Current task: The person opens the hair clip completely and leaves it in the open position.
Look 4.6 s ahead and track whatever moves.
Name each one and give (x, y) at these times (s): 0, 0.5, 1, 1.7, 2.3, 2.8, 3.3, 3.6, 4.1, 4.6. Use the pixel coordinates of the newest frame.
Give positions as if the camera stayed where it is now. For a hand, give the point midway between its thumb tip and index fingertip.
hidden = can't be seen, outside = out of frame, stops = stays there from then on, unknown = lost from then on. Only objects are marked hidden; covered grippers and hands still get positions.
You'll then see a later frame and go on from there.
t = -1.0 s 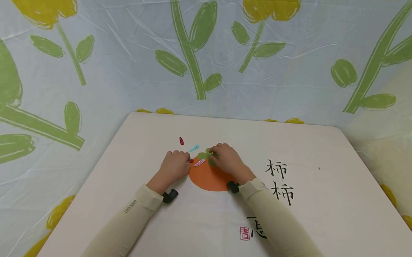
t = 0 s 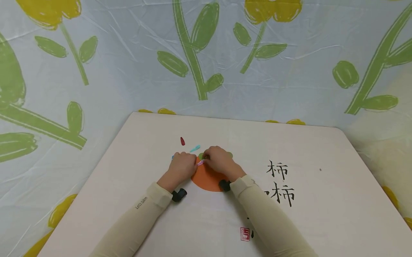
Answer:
pink snap hair clip: (200, 163) (201, 163) (201, 163) (202, 163) (209, 161) (215, 160) (218, 159) stops
left hand: (195, 167) (195, 167) (194, 168) (195, 164) (205, 163) (212, 161) (215, 161) stops
right hand: (204, 161) (203, 162) (204, 163) (208, 165) (214, 163) (219, 162) (223, 161) stops

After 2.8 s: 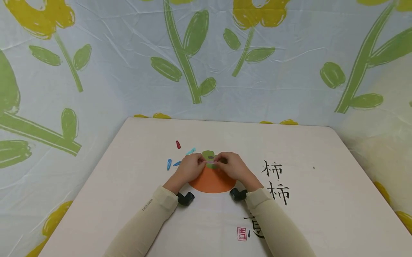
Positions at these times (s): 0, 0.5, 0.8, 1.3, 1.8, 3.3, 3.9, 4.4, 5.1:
pink snap hair clip: (210, 161) (213, 161) (214, 160) (213, 161) (214, 162) (215, 165) (216, 168) (216, 170) (216, 172)
left hand: (207, 163) (211, 162) (211, 161) (211, 162) (211, 163) (213, 167) (212, 170) (212, 173) (213, 175)
right hand: (215, 164) (218, 162) (219, 162) (218, 163) (219, 163) (221, 165) (221, 167) (221, 170) (221, 173)

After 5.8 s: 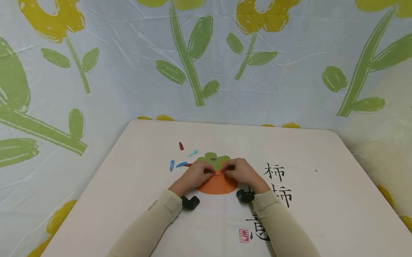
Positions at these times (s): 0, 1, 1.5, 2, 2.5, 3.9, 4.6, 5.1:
left hand: (215, 176) (204, 166) (193, 165) (183, 165) (177, 166) (177, 167) (177, 164) (180, 162)
right hand: (224, 173) (211, 166) (202, 165) (195, 163) (189, 163) (184, 164) (185, 160) (187, 160)

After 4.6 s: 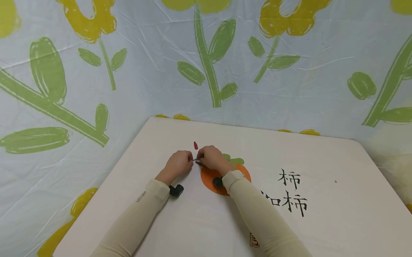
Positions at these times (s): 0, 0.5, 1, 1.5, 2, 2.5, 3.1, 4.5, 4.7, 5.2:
blue snap hair clip: (196, 160) (198, 159) (205, 160) (213, 160) (220, 162) (227, 166) (230, 168) (229, 170) stops
left hand: (192, 163) (195, 161) (203, 162) (210, 163) (217, 164) (223, 167) (226, 170) (226, 170) stops
right hand: (199, 160) (202, 160) (209, 162) (217, 163) (225, 166) (232, 170) (235, 171) (236, 172) stops

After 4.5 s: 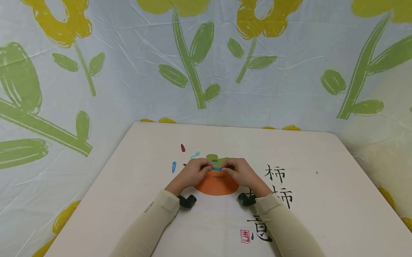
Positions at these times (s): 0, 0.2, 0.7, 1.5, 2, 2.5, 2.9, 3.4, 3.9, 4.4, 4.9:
blue snap hair clip: (216, 169) (217, 170) (218, 172) (216, 178) (215, 182) stops
left hand: (213, 169) (213, 171) (213, 172) (213, 177) (212, 181) (212, 182) (212, 182) (211, 181) (206, 178) (196, 170) (191, 168)
right hand: (223, 171) (222, 171) (223, 173) (222, 179) (221, 183) (220, 184) (220, 184) (219, 185) (217, 180) (210, 173) (204, 168)

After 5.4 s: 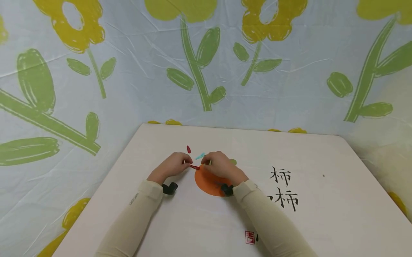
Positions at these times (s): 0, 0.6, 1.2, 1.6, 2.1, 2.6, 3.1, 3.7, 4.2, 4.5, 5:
dark red snap hair clip: (194, 167) (194, 167) (194, 167) (193, 167) (193, 167) (195, 165) (199, 161) (206, 161) (210, 162) (212, 163) (214, 165)
left hand: (191, 165) (190, 164) (190, 166) (190, 167) (189, 168) (192, 167) (196, 162) (202, 162) (207, 163) (210, 164) (211, 165)
right hand: (205, 166) (200, 165) (199, 168) (198, 170) (198, 171) (201, 166) (205, 163) (210, 162) (214, 162) (217, 163) (218, 166)

